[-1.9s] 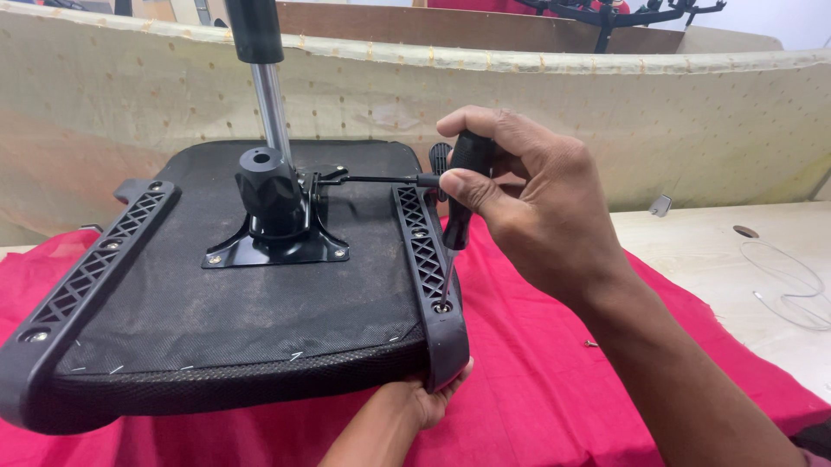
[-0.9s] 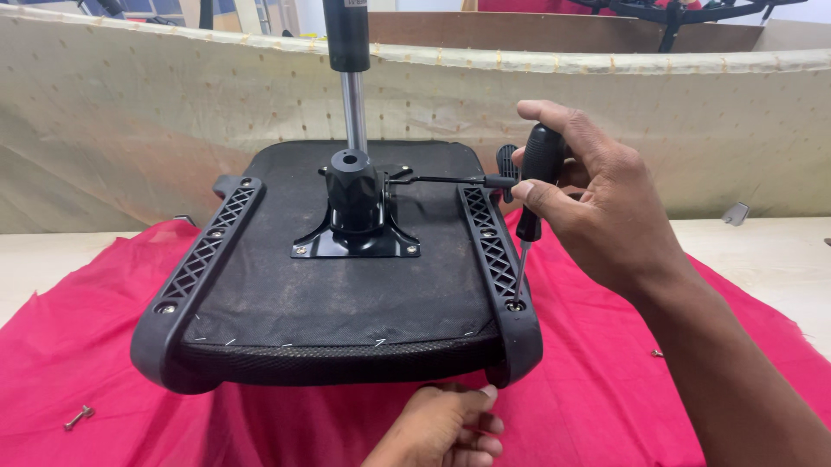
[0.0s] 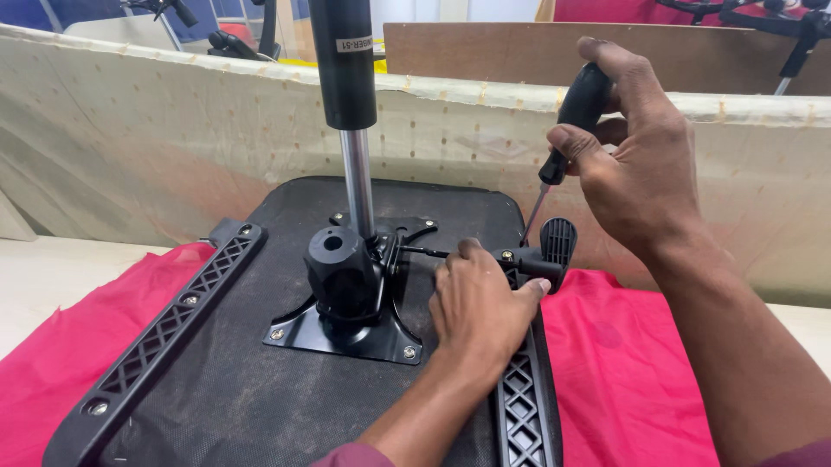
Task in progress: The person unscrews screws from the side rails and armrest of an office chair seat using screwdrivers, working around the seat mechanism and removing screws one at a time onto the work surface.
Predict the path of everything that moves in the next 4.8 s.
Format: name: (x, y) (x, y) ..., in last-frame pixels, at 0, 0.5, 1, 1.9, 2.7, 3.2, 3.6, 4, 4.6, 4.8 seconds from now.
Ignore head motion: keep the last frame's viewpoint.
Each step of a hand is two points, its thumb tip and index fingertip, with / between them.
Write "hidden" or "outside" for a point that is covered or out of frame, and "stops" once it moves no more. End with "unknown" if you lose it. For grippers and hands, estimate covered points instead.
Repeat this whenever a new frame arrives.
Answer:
black and red screwdriver: (565, 145) (548, 146) (526, 154) (527, 151) (599, 131) (588, 302) (583, 305) (596, 263) (559, 137) (544, 151)
left hand: (542, 285)/(477, 254) (547, 282)/(513, 252) (549, 288)/(504, 263) (531, 279)/(496, 243) (530, 277)/(498, 243) (533, 275)/(498, 238) (537, 268)/(504, 251) (529, 268)/(499, 234) (524, 277)/(515, 253) (523, 276)/(516, 255)
right hand: (557, 137)/(590, 48) (534, 139)/(558, 62) (513, 148)/(521, 77) (514, 143)/(522, 69) (597, 103)/(633, 56) (573, 239)/(564, 251) (570, 242)/(555, 249) (596, 194)/(583, 210) (567, 102)/(583, 61) (546, 118)/(561, 77)

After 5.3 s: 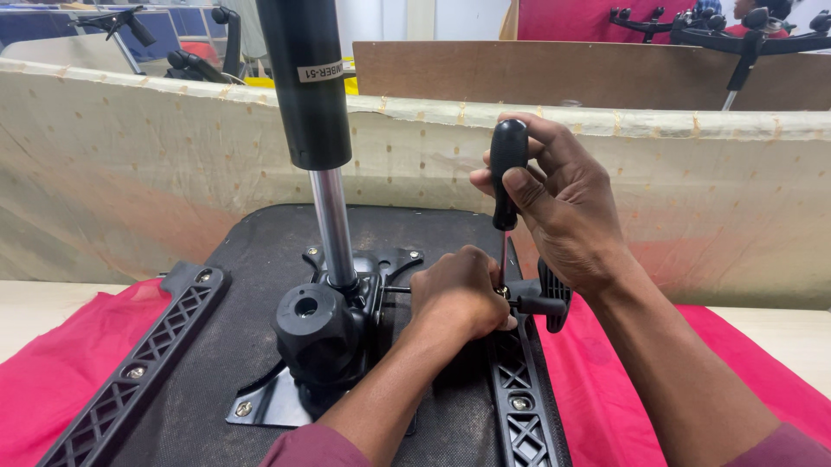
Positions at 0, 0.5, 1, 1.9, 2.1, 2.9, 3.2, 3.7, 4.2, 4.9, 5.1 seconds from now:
black and red screwdriver: (506, 197) (505, 198) (513, 198) (502, 203) (501, 204) (500, 196) (487, 202) (491, 197) (490, 202) (509, 201) (499, 206)
left hand: (511, 325)/(496, 302) (511, 327)/(494, 301) (511, 328)/(495, 300) (511, 329)/(493, 301) (508, 330)/(492, 302) (508, 325)/(491, 296) (510, 329)/(492, 299) (507, 326)/(479, 306) (498, 326)/(475, 309) (499, 324)/(474, 297) (503, 327)/(473, 297)
right hand: (505, 175)/(508, 123) (502, 176)/(505, 124) (514, 175)/(515, 120) (476, 185)/(486, 123) (497, 167)/(490, 126) (479, 167)/(474, 128) (466, 182)/(459, 137) (478, 168)/(467, 125) (477, 176)/(462, 132) (490, 168)/(491, 124) (486, 176)/(478, 127)

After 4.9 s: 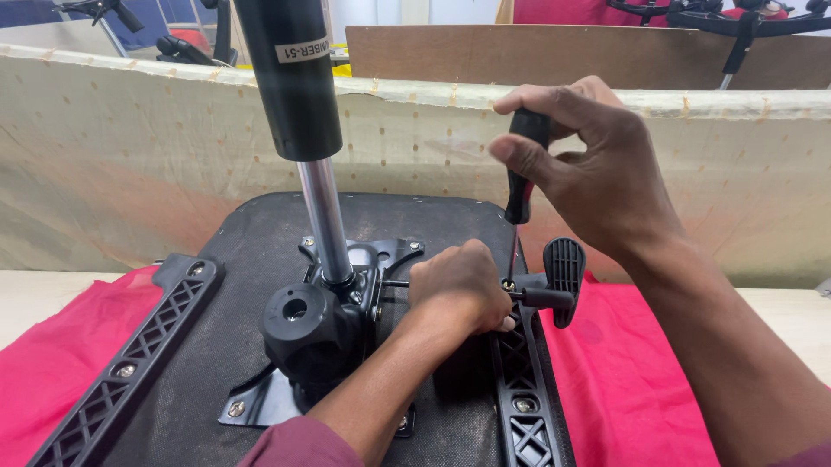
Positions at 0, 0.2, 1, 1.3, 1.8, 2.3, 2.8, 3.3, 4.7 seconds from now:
left hand: (506, 320)/(480, 291) (510, 324)/(479, 291) (511, 324)/(481, 294) (510, 326)/(481, 297) (510, 328)/(479, 297) (508, 326)/(479, 299) (511, 328)/(479, 299) (512, 327)/(480, 298) (508, 326)/(497, 280)
right hand: (501, 154)/(502, 105) (497, 163)/(488, 108) (517, 147)/(509, 100) (517, 144)/(518, 97) (524, 130)/(511, 98) (537, 138)/(520, 106) (532, 131)/(516, 95) (543, 131)/(536, 101) (533, 126)/(523, 98)

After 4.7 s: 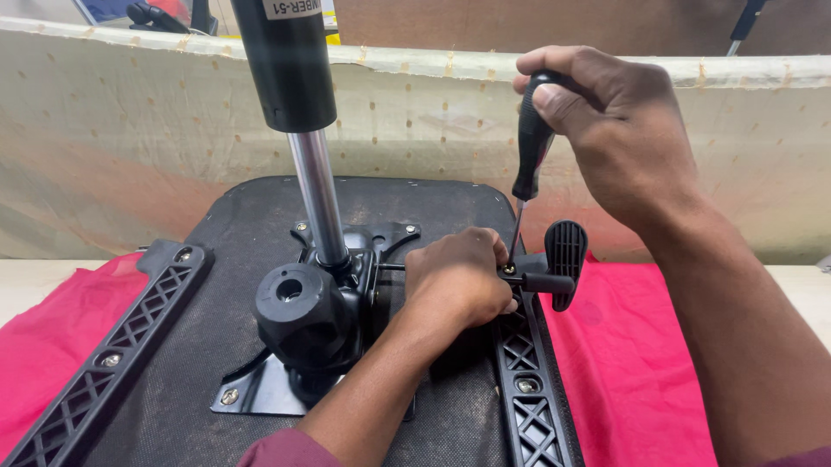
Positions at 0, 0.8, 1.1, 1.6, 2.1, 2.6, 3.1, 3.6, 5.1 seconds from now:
left hand: (509, 308)/(497, 262) (512, 311)/(507, 268) (516, 313)/(510, 267) (514, 313)/(506, 267) (508, 307)/(499, 264) (524, 309)/(502, 273) (532, 308)/(506, 281) stops
right hand: (538, 97)/(528, 67) (529, 109)/(521, 79) (532, 125)/(530, 75) (530, 124)/(526, 82) (539, 116)/(529, 78) (545, 120)/(532, 74) (536, 121)/(528, 70) (544, 118)/(538, 72) (529, 117)/(530, 74)

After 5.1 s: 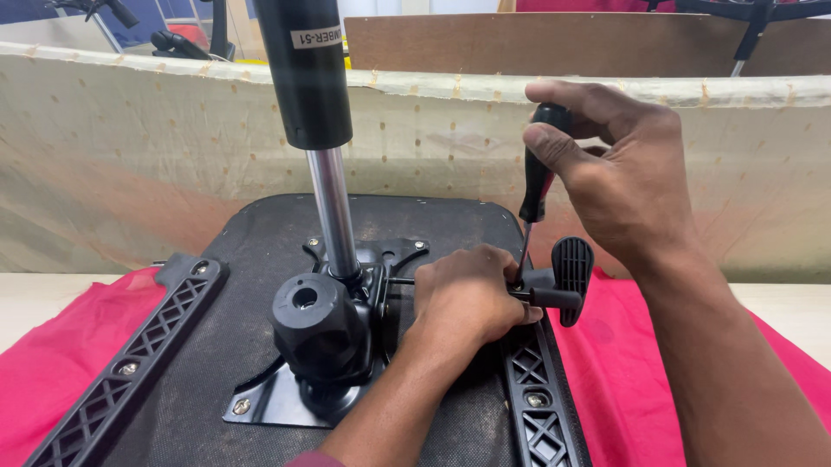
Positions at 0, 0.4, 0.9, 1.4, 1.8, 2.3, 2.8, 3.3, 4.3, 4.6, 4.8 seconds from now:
right hand: (532, 132)/(531, 90) (540, 130)/(527, 86) (545, 130)/(534, 97) (549, 136)/(543, 94) (541, 136)/(535, 87) (536, 134)/(529, 99) (546, 129)/(535, 91) (535, 141)/(522, 94) (533, 137)/(531, 99) (528, 146)/(532, 106) (517, 144)/(522, 106)

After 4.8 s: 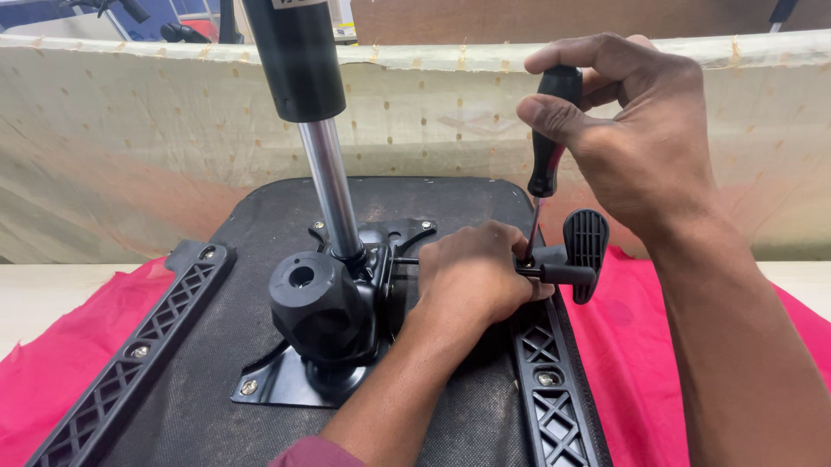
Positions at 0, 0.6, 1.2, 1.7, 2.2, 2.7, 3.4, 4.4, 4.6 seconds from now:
black and red screwdriver: (547, 160) (556, 155) (552, 157) (547, 160) (555, 160) (561, 157) (567, 155) (559, 159) (558, 161)
right hand: (523, 106)/(528, 65) (538, 107)/(553, 60) (525, 91)/(534, 57) (526, 112)/(539, 62) (560, 105)/(553, 59) (568, 90)/(564, 56) (571, 103)/(567, 50) (547, 93)/(562, 56) (555, 95)/(559, 58)

